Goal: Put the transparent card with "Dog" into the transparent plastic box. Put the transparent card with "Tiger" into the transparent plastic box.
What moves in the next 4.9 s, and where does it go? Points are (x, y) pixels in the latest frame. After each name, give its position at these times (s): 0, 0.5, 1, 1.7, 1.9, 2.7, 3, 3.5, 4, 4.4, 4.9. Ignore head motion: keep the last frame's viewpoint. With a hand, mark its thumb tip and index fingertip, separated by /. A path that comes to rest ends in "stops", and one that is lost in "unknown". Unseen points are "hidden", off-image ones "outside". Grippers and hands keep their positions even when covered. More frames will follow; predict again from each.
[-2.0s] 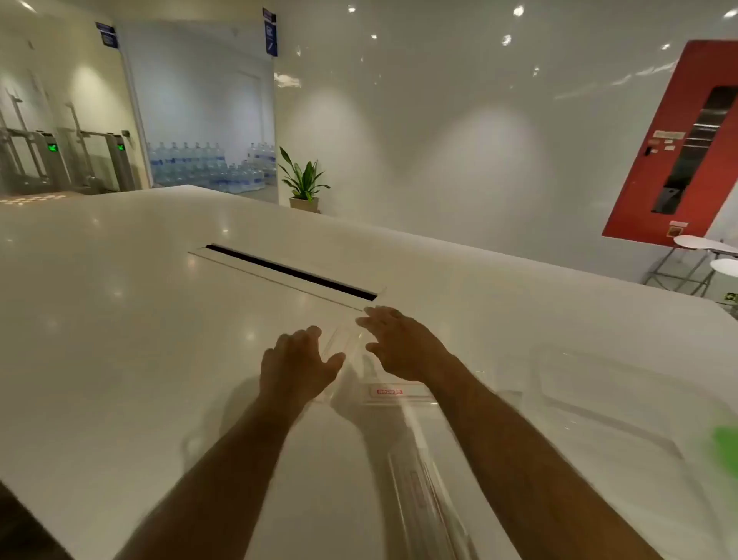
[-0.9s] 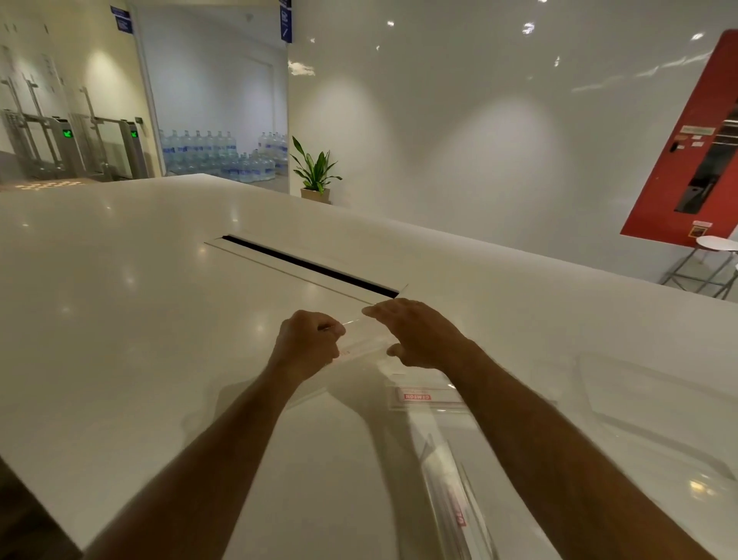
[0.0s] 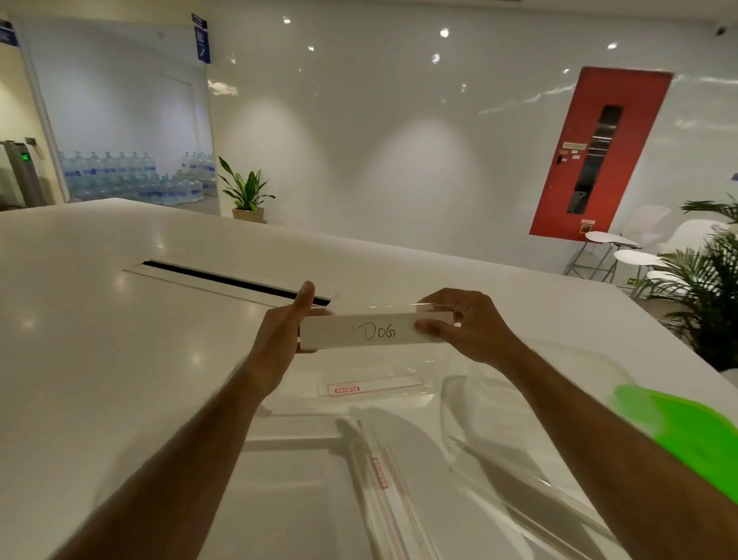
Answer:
transparent card labeled Dog: (376, 329) (444, 335) (545, 354) (550, 368) (543, 376) (536, 396) stops
left hand: (308, 286)/(335, 312) (411, 328)/(401, 320) (502, 351)/(492, 329) (509, 363)/(505, 346) (501, 371)/(498, 353) (496, 391)/(495, 370) (525, 363)/(523, 338) (517, 351)/(495, 287) (419, 355)/(399, 294) (372, 371)/(352, 319) (363, 382)/(353, 366)
right hand: (418, 325)/(420, 311) (487, 337)/(491, 323) (586, 377)/(580, 343) (585, 391)/(576, 369) (579, 399)/(574, 383) (567, 414)/(561, 386) (562, 372)/(565, 346) (533, 350)/(567, 295) (449, 361)/(474, 305) (394, 369)/(402, 319) (393, 388)/(386, 364)

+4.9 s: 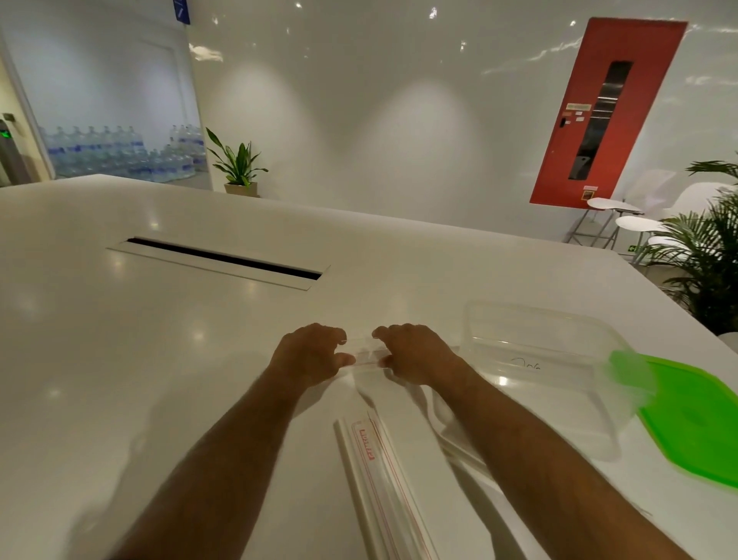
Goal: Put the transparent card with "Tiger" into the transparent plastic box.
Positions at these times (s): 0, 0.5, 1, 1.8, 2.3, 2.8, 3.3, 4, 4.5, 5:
transparent card labeled Tiger: (363, 357) (365, 350) (361, 346) (387, 364) (425, 343) (543, 328) (574, 354) (557, 387) (553, 391) (546, 399)
left hand: (352, 355)/(343, 338) (352, 348)/(342, 351) (351, 332)/(346, 304) (355, 367)/(367, 320) (394, 360)/(393, 308) (496, 330)/(498, 294) (523, 357)/(524, 332) (501, 384)/(504, 373) (502, 376)/(502, 361) (533, 328)/(516, 275)
right hand: (383, 359)/(377, 335) (400, 356)/(386, 350) (388, 339)/(377, 338) (394, 326)/(392, 332) (445, 355)/(433, 320) (559, 348)/(543, 307) (583, 376)/(563, 341) (571, 385)/(550, 379) (567, 381)/(548, 367) (556, 332)/(589, 277)

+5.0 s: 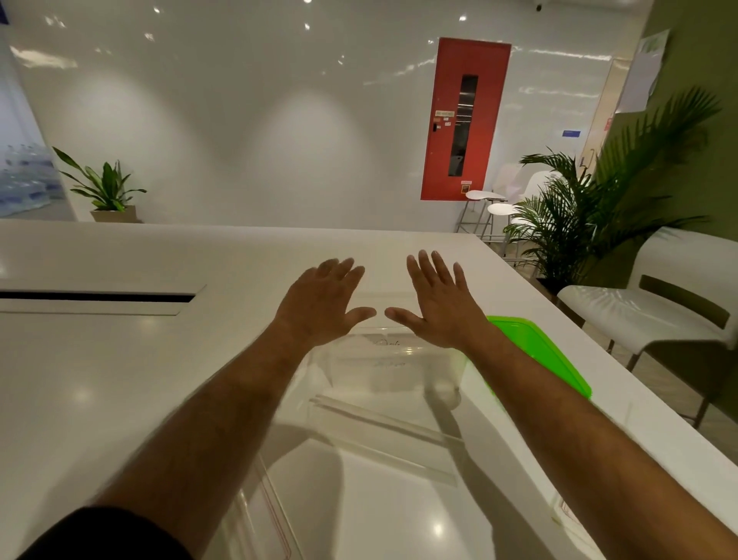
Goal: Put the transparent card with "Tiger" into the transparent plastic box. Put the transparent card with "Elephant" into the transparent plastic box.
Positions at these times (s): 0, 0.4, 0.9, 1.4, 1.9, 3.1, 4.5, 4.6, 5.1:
transparent card labeled Elephant: (259, 514) (259, 514) (259, 514) (259, 514) (247, 481) (289, 358) (327, 346) (328, 349) (356, 336)
left hand: (370, 308)/(355, 265) (352, 333)/(327, 269) (280, 386)/(258, 311) (227, 427)/(233, 363) (243, 419)/(234, 369) (303, 376)/(288, 273) (266, 358)/(260, 321) (266, 360)/(261, 324) (305, 351)/(307, 317)
right hand: (389, 308)/(413, 258) (376, 326)/(407, 263) (293, 394)/(328, 311) (204, 473)/(249, 390) (236, 486)/(254, 496) (229, 438)/(267, 375) (360, 357)/(385, 303) (359, 369)/(381, 308) (394, 368)/(393, 316)

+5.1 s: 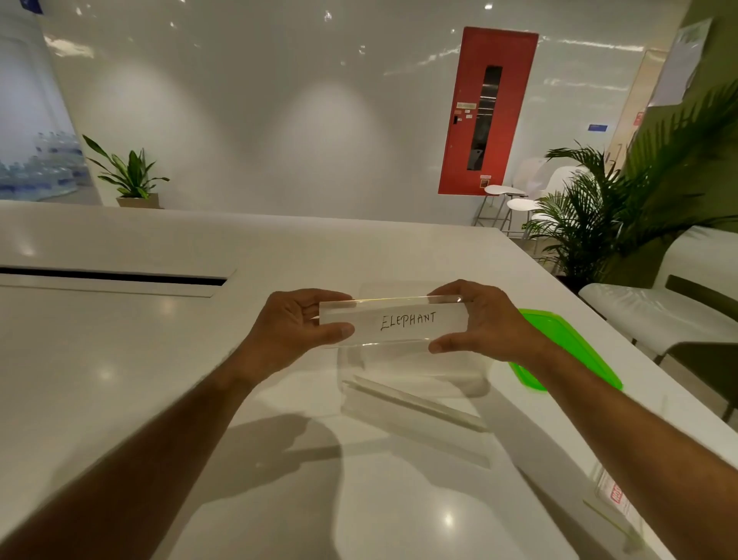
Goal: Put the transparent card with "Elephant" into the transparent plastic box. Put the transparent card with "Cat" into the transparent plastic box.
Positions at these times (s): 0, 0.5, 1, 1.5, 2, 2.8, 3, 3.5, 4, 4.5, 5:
transparent card labeled Elephant: (394, 320) (423, 291) (422, 306) (420, 321) (421, 324) stops
transparent card labeled Cat: (416, 416) (416, 416) (416, 416) (416, 416) (416, 416) (416, 416) (416, 416) (416, 416) (414, 417) (426, 432) (429, 422)
left hand: (349, 332)/(350, 300) (385, 301)/(390, 280) (384, 313)/(393, 299) (380, 332)/(390, 312) (389, 328)/(398, 303) (415, 307)/(393, 254) (415, 326)/(391, 265) (406, 389)/(395, 355) (392, 438)/(395, 380) (412, 442)/(420, 389) (406, 434)/(429, 389)
right hand: (432, 352)/(431, 302) (452, 317)/(453, 281) (450, 330)/(446, 300) (451, 341)/(447, 324) (443, 338)/(434, 304) (429, 310)/(454, 258) (430, 323)/(456, 266) (425, 400)/(439, 352) (435, 442)/(453, 420) (427, 444)/(430, 405) (458, 343)/(426, 368)

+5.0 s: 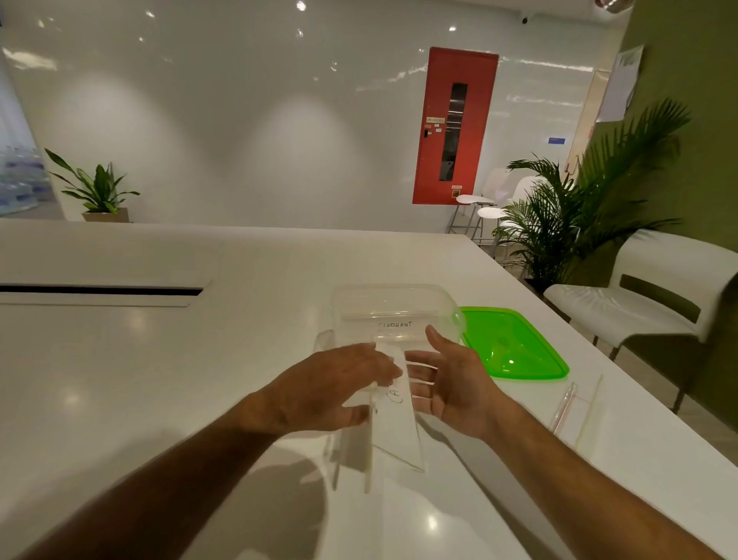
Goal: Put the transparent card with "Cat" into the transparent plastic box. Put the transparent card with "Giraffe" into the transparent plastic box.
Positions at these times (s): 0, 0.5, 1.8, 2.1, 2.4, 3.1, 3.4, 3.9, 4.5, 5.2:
transparent card labeled Cat: (392, 404) (378, 388) (400, 298) (399, 296) (396, 308) (393, 344) stops
left hand: (372, 417)/(391, 375) (387, 384)/(395, 327) (368, 317)/(361, 287) (372, 311)/(368, 282) (368, 321)/(368, 297) (359, 348)/(361, 335) (359, 334)/(362, 337) (388, 299)/(376, 266) (417, 315)/(389, 257) (527, 364)/(492, 294)
right hand: (416, 332)/(391, 359) (413, 331)/(394, 334) (437, 312)/(440, 283) (430, 311)/(431, 285) (423, 320)/(420, 298) (425, 342)/(421, 338) (428, 339)/(419, 336) (408, 294)/(417, 268) (433, 314)/(458, 262) (535, 346)/(563, 293)

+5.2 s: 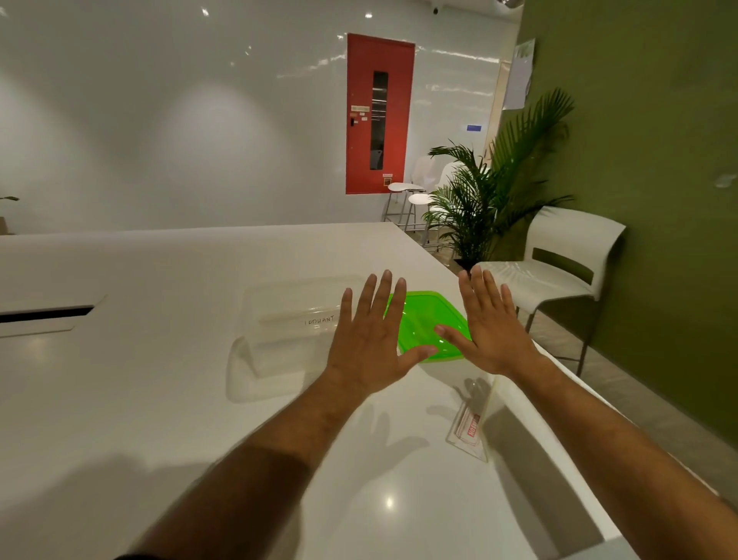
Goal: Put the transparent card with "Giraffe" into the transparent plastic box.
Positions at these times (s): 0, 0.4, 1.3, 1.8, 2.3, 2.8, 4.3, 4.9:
transparent card labeled Giraffe: (474, 413) (474, 413) (467, 395) (438, 390) (416, 376) (387, 345) (313, 316) (311, 322)
left hand: (432, 344)/(399, 280) (500, 380)/(465, 314) (466, 370)/(462, 381) (418, 362)/(425, 369) (411, 325)/(396, 359) (372, 358)/(360, 337) (295, 327)/(287, 306) (295, 329)/(286, 307)
right hand: (441, 325)/(465, 272) (489, 338)/(501, 293) (494, 372)/(481, 350) (467, 389)/(454, 353) (439, 366)/(432, 358) (405, 366)/(407, 341) (329, 327)/(322, 306) (327, 327)/(320, 305)

